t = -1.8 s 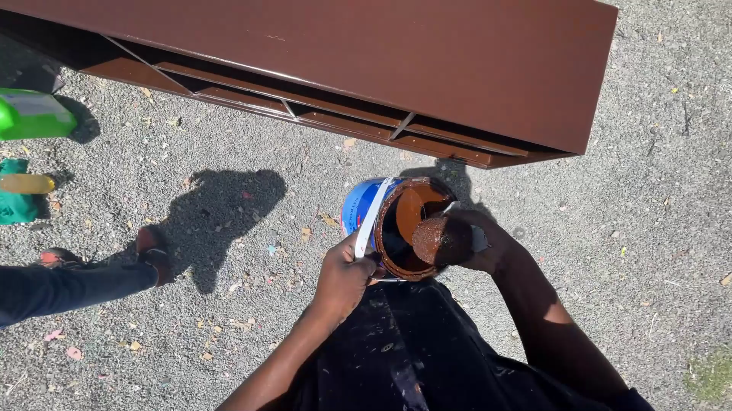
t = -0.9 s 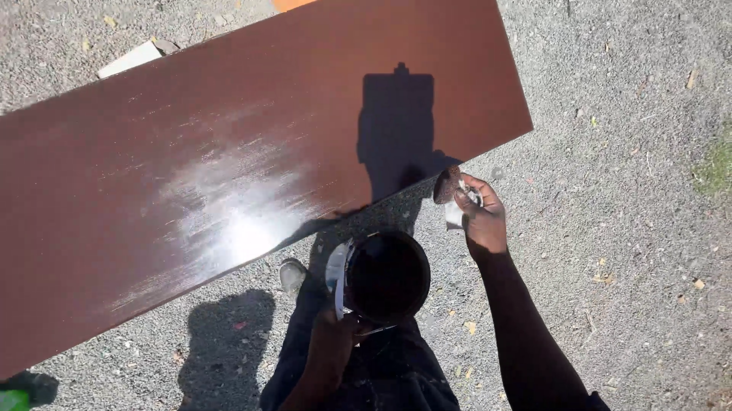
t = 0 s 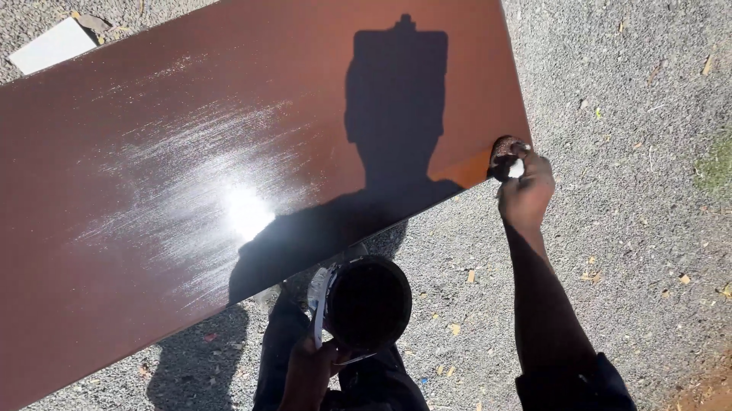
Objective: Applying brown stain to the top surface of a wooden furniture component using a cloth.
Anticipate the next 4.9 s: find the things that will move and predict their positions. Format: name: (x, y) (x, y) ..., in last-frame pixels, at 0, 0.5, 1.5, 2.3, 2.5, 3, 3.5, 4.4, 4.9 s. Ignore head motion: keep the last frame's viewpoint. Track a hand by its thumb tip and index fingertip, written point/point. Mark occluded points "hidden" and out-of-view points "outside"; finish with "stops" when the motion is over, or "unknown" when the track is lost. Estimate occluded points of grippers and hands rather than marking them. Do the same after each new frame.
blue can of brown stain with white handle: (365, 303) (364, 304) (373, 288) (367, 284) (367, 287) (345, 301) (342, 350) (325, 380) (345, 359)
stain-soaked white cloth: (507, 160) (447, 194) (490, 163) (567, 114) (480, 152) (326, 313) (358, 334) (353, 369) (377, 340)
left hand: (339, 344)/(340, 323) (340, 348)/(338, 319) (350, 333)/(352, 307) (350, 323)/(347, 301) (350, 333)/(351, 302) (317, 342)/(321, 318) (303, 387)/(304, 338) outside/(293, 359) (314, 410)/(318, 341)
right hand: (519, 184)/(515, 147) (444, 206)/(449, 185) (497, 168)/(498, 157) (569, 112)/(577, 103) (484, 151)/(483, 146) (318, 316)/(324, 295) (357, 337)/(358, 323) (356, 398)/(360, 361) (377, 352)/(374, 335)

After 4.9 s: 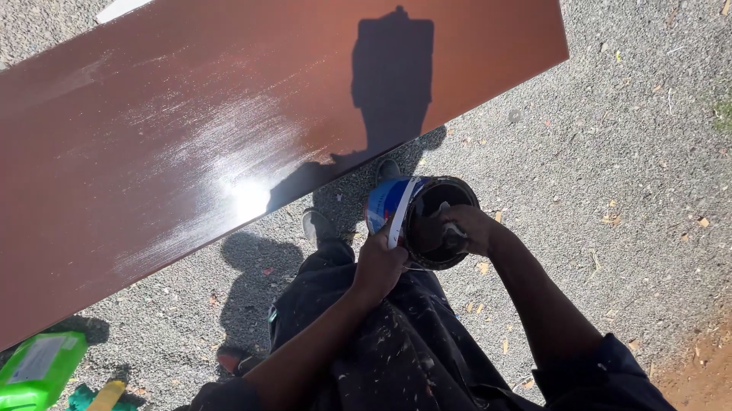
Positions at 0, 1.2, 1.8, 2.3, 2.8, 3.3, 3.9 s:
blue can of brown stain with white handle: (423, 221) (450, 183) (459, 177) (447, 177) (463, 181) (465, 174) (463, 172)
stain-soaked white cloth: (436, 232) (415, 108) (488, 70) (542, 34) (364, 137) (543, 21) (533, 7)
left hand: (403, 255)/(396, 215) (434, 210)/(436, 195) (438, 203)/(440, 196) (425, 205)/(427, 190) (434, 209)/(441, 196) (438, 204)/(444, 194) (439, 202)/(446, 191)
right hand: (437, 239)/(432, 229) (419, 127)/(416, 102) (488, 78)/(490, 78) (550, 41)/(546, 31) (363, 158)/(357, 133) (552, 22)/(554, 20) (542, 15)/(540, 4)

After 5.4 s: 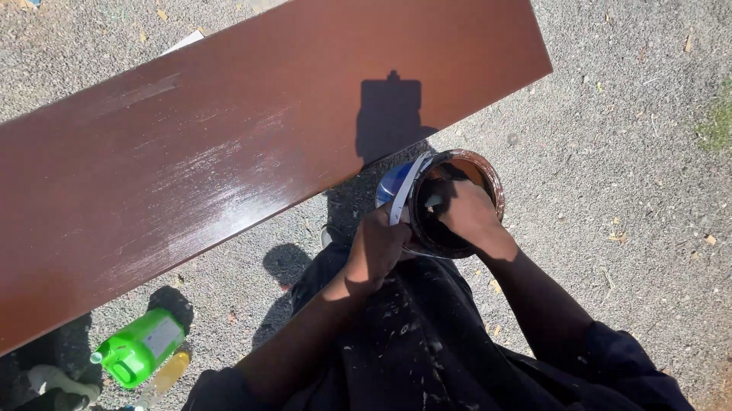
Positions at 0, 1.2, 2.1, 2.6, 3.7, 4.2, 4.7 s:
blue can of brown stain with white handle: (441, 202) (425, 165) outside outside outside outside outside
stain-soaked white cloth: (436, 199) (455, 188) (455, 49) (421, 100) (546, 15) (440, 80) (391, 99)
left hand: (405, 234)/(401, 203) (403, 216)/(398, 165) (386, 49)/(356, 7) (391, 43)/(359, 4) outside outside outside
right hand: (439, 207)/(441, 205) (461, 173)/(464, 174) (449, 53)/(458, 41) (415, 106)/(419, 97) (548, 12)/(548, 7) (442, 96)/(444, 79) (395, 113)/(386, 90)

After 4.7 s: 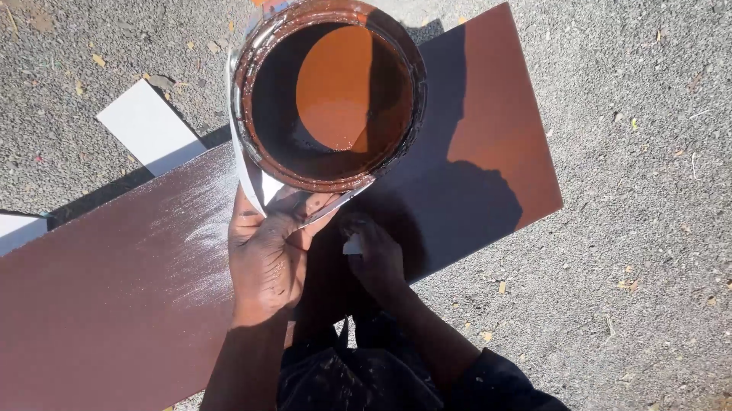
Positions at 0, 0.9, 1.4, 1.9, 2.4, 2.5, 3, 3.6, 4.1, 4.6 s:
blue can of brown stain with white handle: (328, 95) (302, 111) (304, 176) (309, 175) (250, 213) (241, 220) (283, 164) (265, 86) (296, 78) (292, 60)
stain-soaked white cloth: (353, 234) (363, 241) (320, 179) (334, 158) (317, 211) (314, 227) (439, 188) (451, 134) (372, 202) (431, 165)
left hand: (309, 220)/(262, 152) (292, 234)/(257, 160) (300, 287)/(263, 206) (301, 280)/(273, 212) (256, 299)/(239, 230) (252, 301)/(249, 250) (274, 262)/(252, 200) (263, 207)/(239, 147) (274, 201)/(255, 137) (278, 191)/(249, 128)
right hand: (358, 251)/(347, 225) (360, 251)/(367, 229) (327, 196)/(321, 166) (332, 173)/(339, 162) (300, 197)/(306, 204) (313, 215)/(317, 220) (458, 164)/(472, 184) (450, 144)/(462, 128) (358, 211)/(373, 195) (425, 175)/(439, 171)

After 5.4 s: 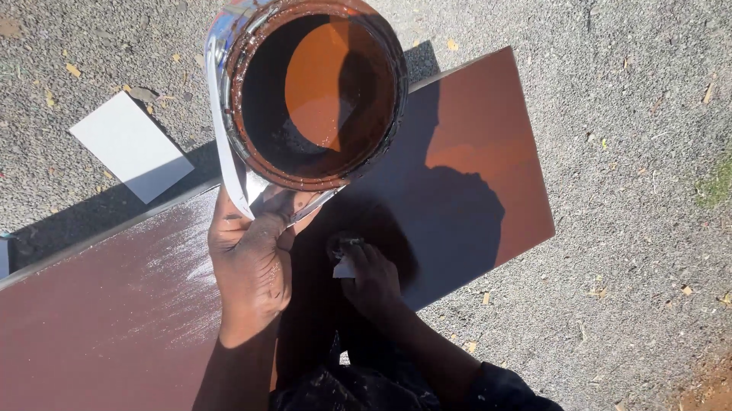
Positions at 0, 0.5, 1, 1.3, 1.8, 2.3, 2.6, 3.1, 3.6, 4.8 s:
blue can of brown stain with white handle: (311, 91) (300, 80) (295, 65) (302, 51) (313, 46) (301, 50) (274, 69) (269, 153) (292, 203) (321, 158)
stain-soaked white cloth: (343, 255) (450, 173) (534, 122) (376, 203) (346, 208) (442, 124) (324, 258) (314, 164) (311, 184) (467, 185)
left hand: (299, 211)/(269, 154) (295, 203)/(262, 149) (286, 191)/(253, 133) (295, 172)/(264, 119) (309, 161)/(271, 106) (293, 181)/(250, 121) (269, 206)/(239, 132) (261, 250)/(244, 192) (280, 289)/(270, 242) (313, 273)/(296, 214)
right hand: (346, 262)/(343, 247) (446, 180)/(453, 180) (536, 126)/(541, 118) (374, 210)/(378, 197) (346, 217)/(345, 198) (444, 134)/(454, 130) (321, 261)/(317, 243) (307, 184)/(301, 138) (292, 193)/(291, 165) (480, 232)/(475, 178)

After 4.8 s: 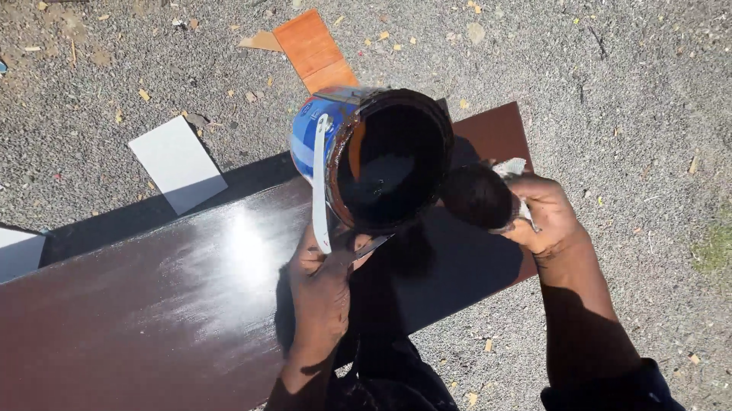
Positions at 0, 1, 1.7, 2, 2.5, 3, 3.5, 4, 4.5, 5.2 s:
blue can of brown stain with white handle: (375, 158) (360, 118) (346, 95) (330, 89) (339, 85) (343, 83) (339, 78) (320, 84) (192, 152) outside
stain-soaked white cloth: (484, 195) (412, 201) (355, 239) (529, 140) (387, 206) (370, 209) (440, 150) (555, 88) (486, 196) outside
left hand: (359, 248)/(348, 202) (340, 207)/(317, 159) (329, 194)/(303, 138) (316, 195)/(274, 132) (324, 182)/(285, 125) (330, 183)/(292, 128) (328, 183)/(286, 127) (313, 194)/(281, 139) (183, 291)/(129, 212) outside
right hand: (494, 234)/(490, 190) (404, 209)/(411, 193) (354, 248)/(351, 223) (533, 146)/(534, 135) (388, 226)/(387, 197) (372, 223)/(366, 203) (438, 159)/(445, 150) (553, 88)/(559, 81) (303, 188)/(310, 179) outside

